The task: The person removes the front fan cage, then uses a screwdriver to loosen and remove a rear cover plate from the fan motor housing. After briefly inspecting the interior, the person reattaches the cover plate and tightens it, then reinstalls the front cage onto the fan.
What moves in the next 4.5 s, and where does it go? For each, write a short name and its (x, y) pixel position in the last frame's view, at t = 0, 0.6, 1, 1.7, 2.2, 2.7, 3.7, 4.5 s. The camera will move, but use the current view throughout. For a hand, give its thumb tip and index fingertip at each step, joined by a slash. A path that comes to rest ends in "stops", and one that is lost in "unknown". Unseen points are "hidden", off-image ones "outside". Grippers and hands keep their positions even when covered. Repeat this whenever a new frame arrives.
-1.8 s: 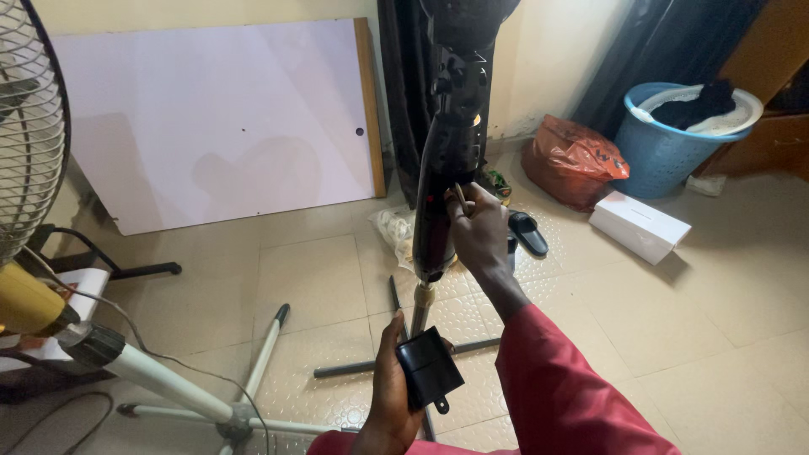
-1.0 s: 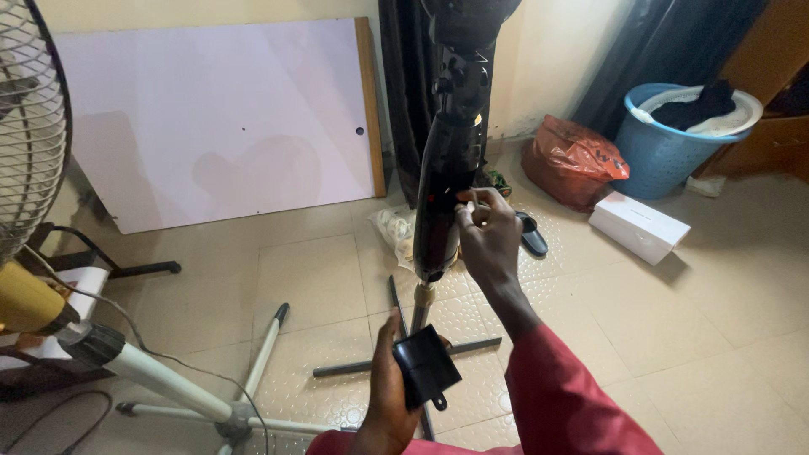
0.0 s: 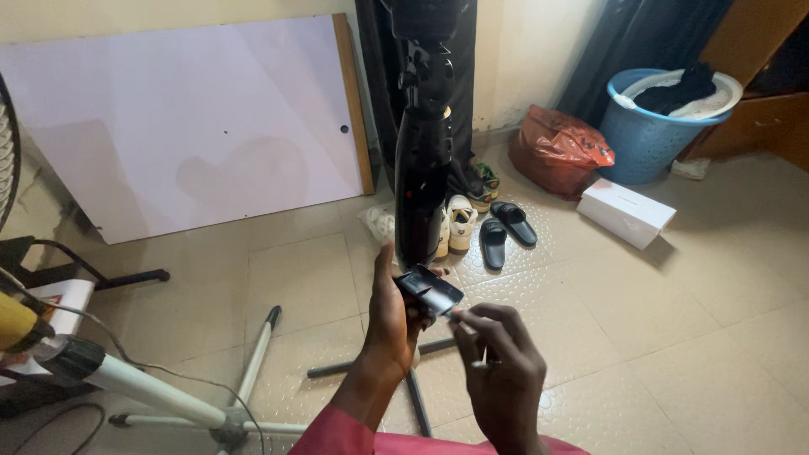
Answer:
black plastic cover plate: (430, 292) (443, 252) (440, 243) (436, 203) (436, 202) (434, 197) (433, 191) (427, 188)
black-handled screwdriver: (482, 361) (501, 296) (471, 299) (465, 250) (459, 248) (452, 245) (447, 237) (466, 222)
left hand: (384, 250)/(429, 269) (430, 241)/(435, 253) (425, 231)/(431, 238) (438, 193)/(402, 142) (447, 199)/(414, 146) (447, 194)/(415, 148) (447, 204)/(408, 153) (442, 199)/(408, 159)
right hand: (454, 330)/(459, 315) (449, 288)/(460, 276) (442, 275)/(453, 270) (438, 238)/(444, 236) (438, 232)/(445, 230) (433, 229)/(442, 228) (433, 224)/(443, 229) (427, 222)/(442, 230)

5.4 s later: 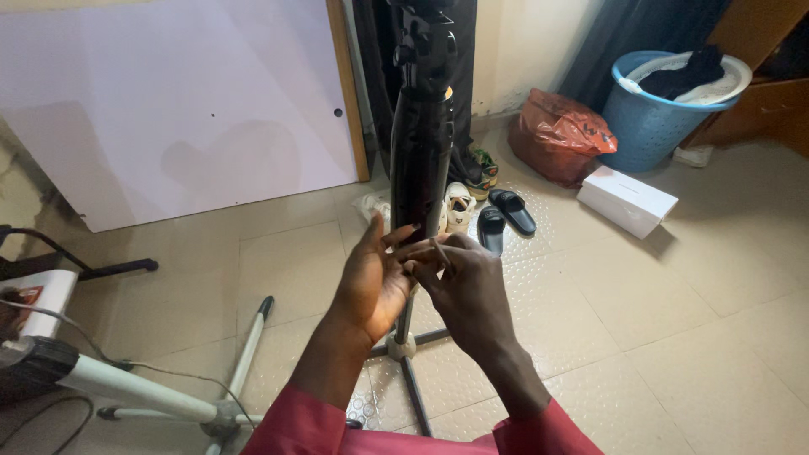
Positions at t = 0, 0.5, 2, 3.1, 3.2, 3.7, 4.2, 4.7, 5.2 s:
black-handled screwdriver: (444, 257) (474, 273) (479, 224) (475, 220) (467, 215) (458, 211) (462, 216) (465, 215) (464, 261)
left hand: (374, 212)/(414, 224) (400, 217)/(428, 229) (437, 226)/(409, 170) (433, 218)/(407, 158) (430, 221)/(407, 158) stops
right hand: (412, 265)/(408, 251) (426, 268)/(423, 264) (435, 212)/(441, 209) (439, 209)/(440, 212) (440, 205)/(441, 212) (443, 203)/(436, 223) (437, 210)/(445, 220) (442, 208)/(437, 221) (456, 244)/(454, 236)

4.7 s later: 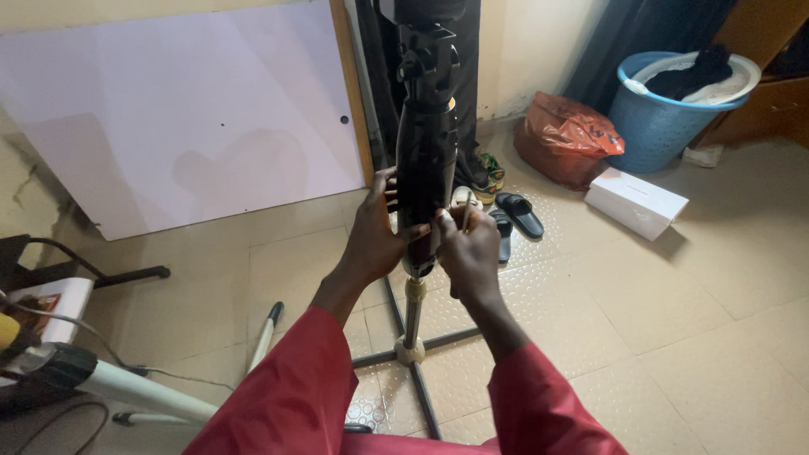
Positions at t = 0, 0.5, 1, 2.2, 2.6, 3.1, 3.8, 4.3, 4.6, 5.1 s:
black-handled screwdriver: (466, 219) (466, 264) (460, 251) (456, 248) (452, 248) (454, 239) (480, 223) (469, 243) (456, 249) (459, 225)
right hand: (444, 212)/(439, 225) (459, 248)/(456, 239) (466, 259)/(461, 249) (459, 259)/(454, 250) (451, 256)/(454, 244) (448, 246)/(450, 237) (475, 226)/(483, 225) (463, 247)/(472, 260) (447, 250)/(461, 251) (461, 226)/(473, 233)

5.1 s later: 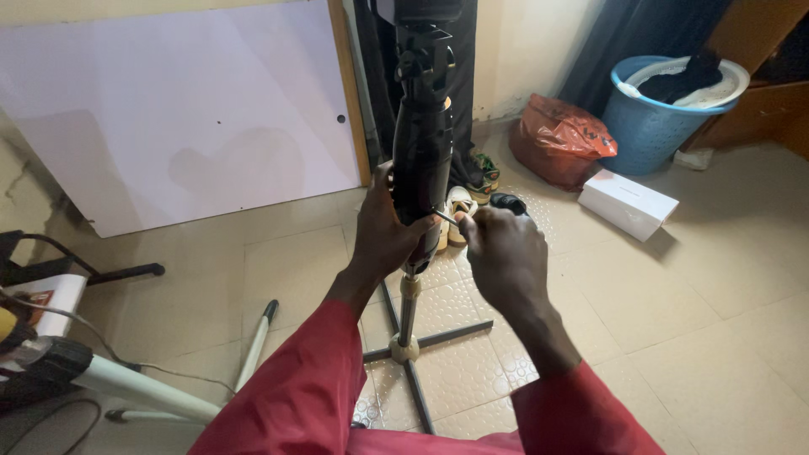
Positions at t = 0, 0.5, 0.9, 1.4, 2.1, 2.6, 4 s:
black-handled screwdriver: (456, 222) (469, 229) (464, 237) (447, 241) (446, 237) (458, 254) (450, 250)
right hand: (459, 223)/(471, 231) (462, 230)/(476, 238) (455, 242)/(468, 242) (445, 243)/(447, 259) (454, 234)/(443, 247) (459, 259)/(461, 260) (449, 257)/(442, 253)

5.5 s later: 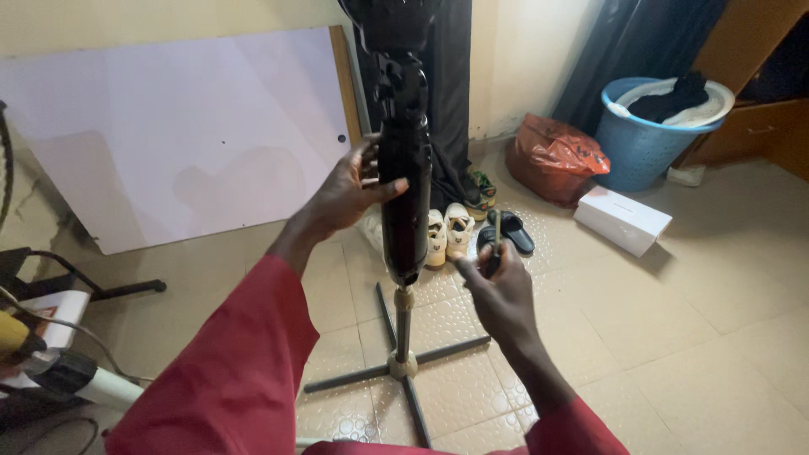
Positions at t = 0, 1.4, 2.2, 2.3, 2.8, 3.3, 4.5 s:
black-handled screwdriver: (496, 246) (438, 177) (442, 170) (439, 164) (477, 174) outside outside
black standing fan: (404, 164) (411, 173) (418, 172) (415, 171) (427, 168) stops
left hand: (407, 186)/(393, 133) (444, 160)/(396, 129) (441, 154)/(401, 135) (441, 153)/(399, 133) (431, 175)/(373, 132) (646, 374)/(615, 330) outside
right hand: (456, 254)/(475, 257) (410, 193)/(441, 157) (422, 186)/(429, 157) (424, 185)/(431, 159) (459, 190)/(460, 173) outside outside

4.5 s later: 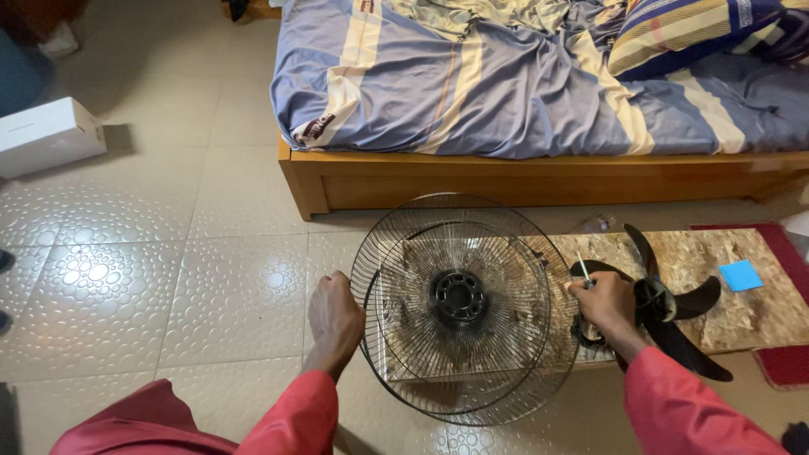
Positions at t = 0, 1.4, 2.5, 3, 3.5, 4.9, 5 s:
black-handled screwdriver: (588, 279) (636, 221) (123, 165) outside hidden outside outside
black wire fan cage with open hub: (461, 301) (484, 260) outside hidden hidden hidden hidden
left hand: (342, 301)/(342, 289) (358, 276)/(358, 264) unknown
right hand: (573, 283)/(581, 291) (615, 223)/(625, 220) (84, 157)/(103, 152) outside unknown

